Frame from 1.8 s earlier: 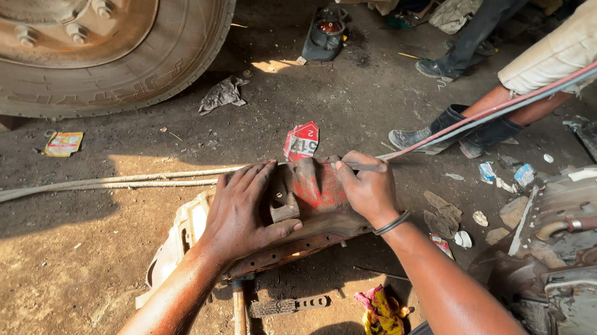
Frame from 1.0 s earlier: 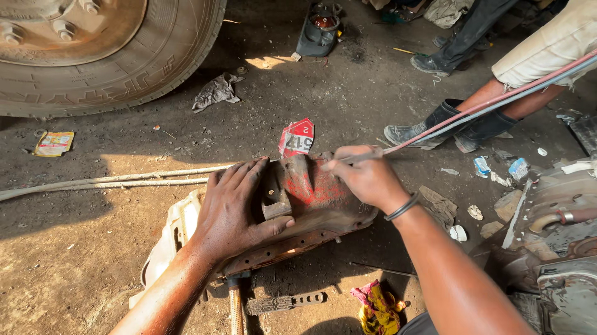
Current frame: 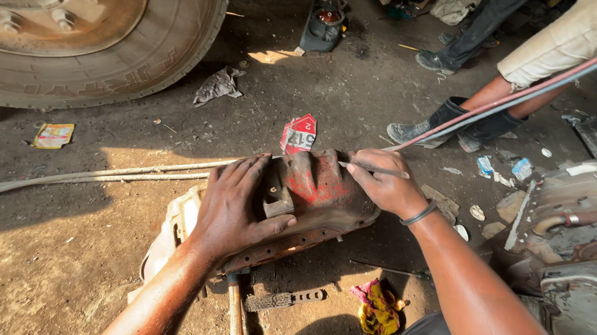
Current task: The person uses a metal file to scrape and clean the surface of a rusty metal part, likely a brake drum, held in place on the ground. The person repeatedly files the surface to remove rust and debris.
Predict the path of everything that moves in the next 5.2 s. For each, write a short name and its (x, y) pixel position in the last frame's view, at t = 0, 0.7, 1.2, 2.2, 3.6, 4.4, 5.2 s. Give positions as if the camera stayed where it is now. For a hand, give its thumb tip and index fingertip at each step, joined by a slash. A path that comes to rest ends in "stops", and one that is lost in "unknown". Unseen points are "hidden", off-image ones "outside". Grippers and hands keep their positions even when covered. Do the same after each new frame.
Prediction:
thin flat metal file blade: (374, 169) (368, 154) (368, 157) (368, 165) (375, 168) (361, 156) (362, 159)
right hand: (350, 165)/(355, 163) (345, 159)/(344, 161) (348, 158)/(344, 159) (343, 168)/(339, 165) (343, 177)/(340, 178) (339, 156)/(341, 155) (341, 155)/(342, 154)

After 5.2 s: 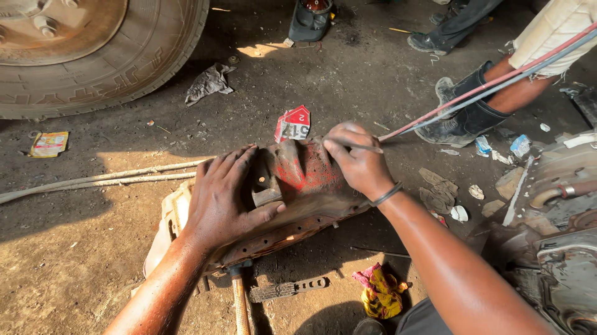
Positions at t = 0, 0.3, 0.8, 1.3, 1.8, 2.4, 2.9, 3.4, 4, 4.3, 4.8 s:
thin flat metal file blade: (353, 145) (353, 145) (357, 147) (348, 149) (352, 146) (351, 156) (341, 156) (355, 141) (349, 153) (348, 151) (352, 146)
right hand: (331, 142)/(333, 141) (331, 142)/(331, 140) (328, 149)/(329, 145) (332, 149)/(329, 144) (326, 147)/(327, 144) (331, 150)/(325, 144) (325, 153)/(328, 150) (326, 146)/(332, 144) (333, 152)/(332, 144) (331, 149)/(329, 146) (329, 152)/(321, 151)

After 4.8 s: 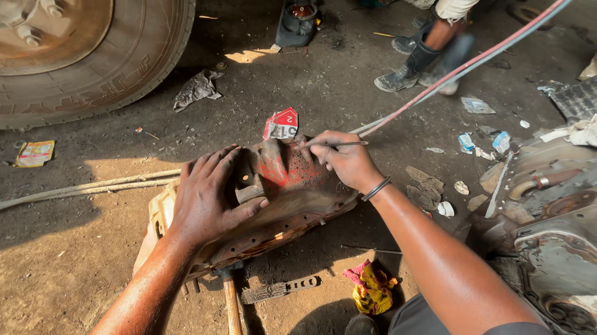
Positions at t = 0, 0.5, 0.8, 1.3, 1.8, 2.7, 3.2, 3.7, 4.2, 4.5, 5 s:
thin flat metal file blade: (336, 144) (330, 147) (340, 141) (332, 154) (331, 147) (337, 131) (328, 135) (335, 130) (315, 137) (339, 126) (330, 131)
right hand: (313, 150)/(306, 149) (317, 146)/(314, 140) (321, 144)/(316, 147) (318, 149)/(313, 144) (316, 147)/(312, 145) (317, 137)/(318, 146) (311, 138)/(319, 142) (314, 136)/(317, 144) (309, 140)/(318, 141) (322, 132)/(323, 141) (314, 138)/(321, 141)

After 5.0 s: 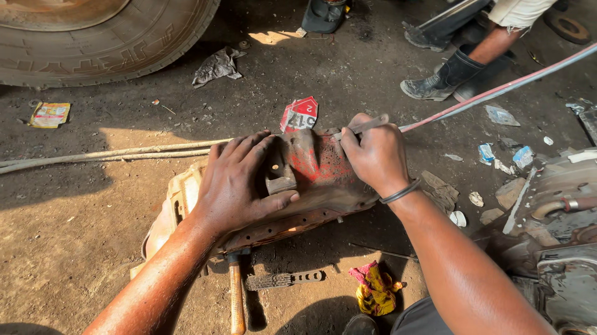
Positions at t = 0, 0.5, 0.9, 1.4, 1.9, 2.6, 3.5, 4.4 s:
thin flat metal file blade: (362, 128) (362, 128) (363, 126) (363, 135) (366, 136) (365, 139) (362, 149) (362, 145)
right hand: (344, 133)/(351, 136) (348, 132)/(352, 136) (347, 129)/(352, 133) (343, 134)/(347, 138) (346, 137)/(351, 142) (341, 140)/(344, 142) (340, 153)/(340, 150) (347, 142)/(347, 143)

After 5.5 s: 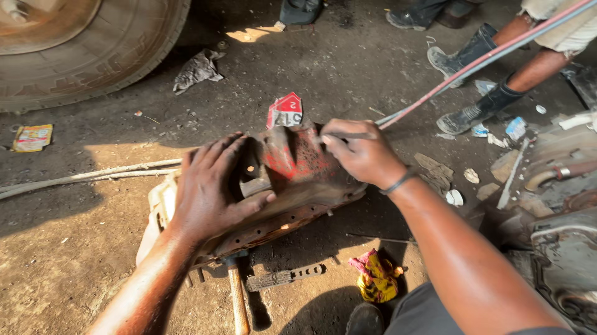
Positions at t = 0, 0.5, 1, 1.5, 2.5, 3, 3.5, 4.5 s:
thin flat metal file blade: (345, 137) (349, 139) (356, 142) (353, 137) (352, 152) (342, 166) (361, 159) (354, 148)
right hand: (328, 139)/(328, 141) (328, 143)/(326, 149) (327, 151)/(324, 157) (324, 146)/(324, 148) (334, 152)/(339, 155) (324, 163)/(329, 168) (334, 166)/(335, 178) (338, 147)/(343, 152)

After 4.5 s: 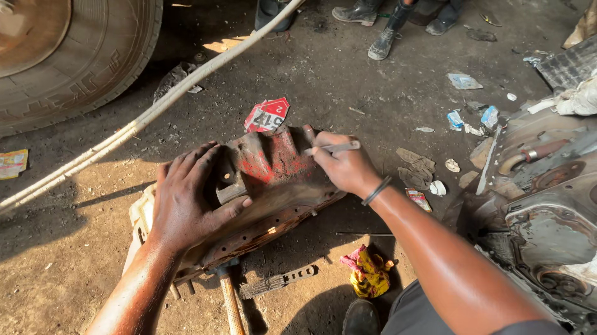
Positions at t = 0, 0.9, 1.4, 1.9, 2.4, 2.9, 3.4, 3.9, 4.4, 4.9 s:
thin flat metal file blade: (332, 148) (339, 144) (338, 139) (324, 145) (328, 134) (317, 133) (330, 131) (322, 140) (328, 133) (330, 128)
left hand: (248, 204)/(217, 146) (245, 203)/(214, 147) (245, 201)/(216, 145) (248, 201)/(217, 144) (247, 196)/(218, 146) (246, 191)/(233, 157) stops
right hand: (316, 148)/(322, 152) (327, 152)/(327, 160) (323, 148)/(324, 156) (315, 147)/(318, 155) (311, 137)/(311, 139) (304, 141)/(309, 147) (312, 139)/(315, 147) (307, 142)/(312, 147) (307, 134)/(310, 140) (309, 134)/(313, 142)

